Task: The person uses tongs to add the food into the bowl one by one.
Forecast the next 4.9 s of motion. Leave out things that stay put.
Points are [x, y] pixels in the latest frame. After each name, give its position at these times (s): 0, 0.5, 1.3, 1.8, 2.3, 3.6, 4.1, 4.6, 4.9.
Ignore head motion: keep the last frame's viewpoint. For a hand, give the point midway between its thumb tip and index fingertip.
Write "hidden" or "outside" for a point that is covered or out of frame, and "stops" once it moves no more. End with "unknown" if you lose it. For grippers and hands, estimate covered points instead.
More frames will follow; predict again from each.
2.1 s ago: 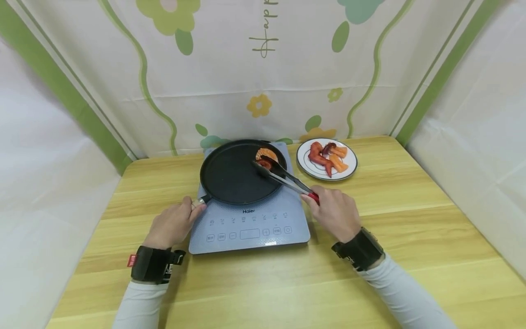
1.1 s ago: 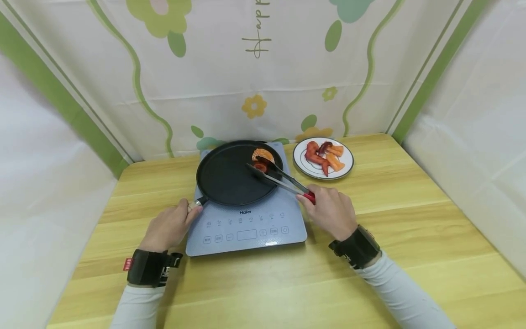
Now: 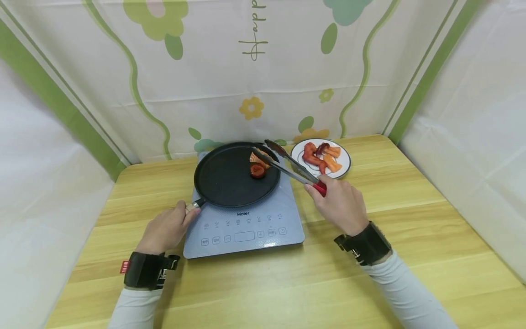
metal tongs with red handles: [290, 166] [300, 160] [323, 150] [331, 148] [336, 150] [343, 158] [340, 160] stops
right hand: [314, 190] [321, 182] [343, 174] [349, 173] [352, 173] [358, 177] [356, 180] [351, 180] [351, 181]

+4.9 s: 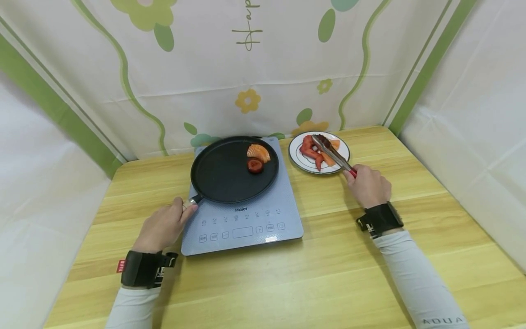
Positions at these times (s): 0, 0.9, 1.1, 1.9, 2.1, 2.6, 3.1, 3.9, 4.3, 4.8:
metal tongs with red handles: [335, 155] [338, 155] [340, 154] [344, 163] stops
right hand: [350, 175] [354, 174] [358, 175] [364, 182] stops

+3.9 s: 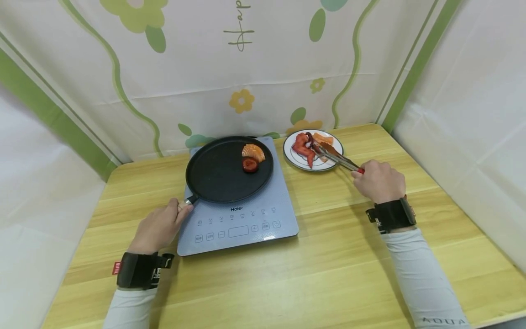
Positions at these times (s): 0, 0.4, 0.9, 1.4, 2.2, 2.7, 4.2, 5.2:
metal tongs with red handles: [339, 158] [339, 158] [339, 158] [339, 157] [340, 156] [340, 153] [333, 151] [326, 152]
long orange salmon slice: [323, 154] [323, 153] [323, 153] [323, 152] [323, 151] [323, 145] [316, 140] [306, 139]
right hand: [359, 177] [360, 177] [360, 177] [360, 177] [361, 175] [360, 172] [354, 172] [349, 173]

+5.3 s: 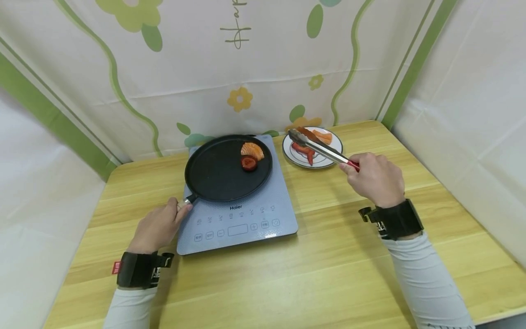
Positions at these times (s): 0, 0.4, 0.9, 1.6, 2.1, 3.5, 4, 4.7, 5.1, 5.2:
metal tongs with red handles: [323, 149] [319, 150] [311, 151] [302, 155] [294, 159] [275, 179] stops
long orange salmon slice: [303, 136] [298, 136] [288, 139] [277, 142] [268, 147] [247, 170] [244, 176] stops
right hand: [347, 170] [344, 171] [336, 172] [329, 176] [324, 180] [304, 198] [299, 201] stops

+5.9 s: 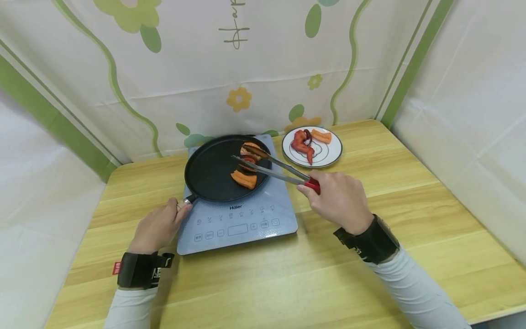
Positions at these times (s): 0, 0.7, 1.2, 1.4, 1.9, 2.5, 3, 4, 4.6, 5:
metal tongs with red handles: [278, 169] [312, 144] [326, 138] [329, 137] [334, 137] [339, 140] [342, 144] [345, 149] stops
right hand: [305, 188] [336, 167] [348, 160] [350, 160] [356, 159] [358, 161] [362, 164] stops

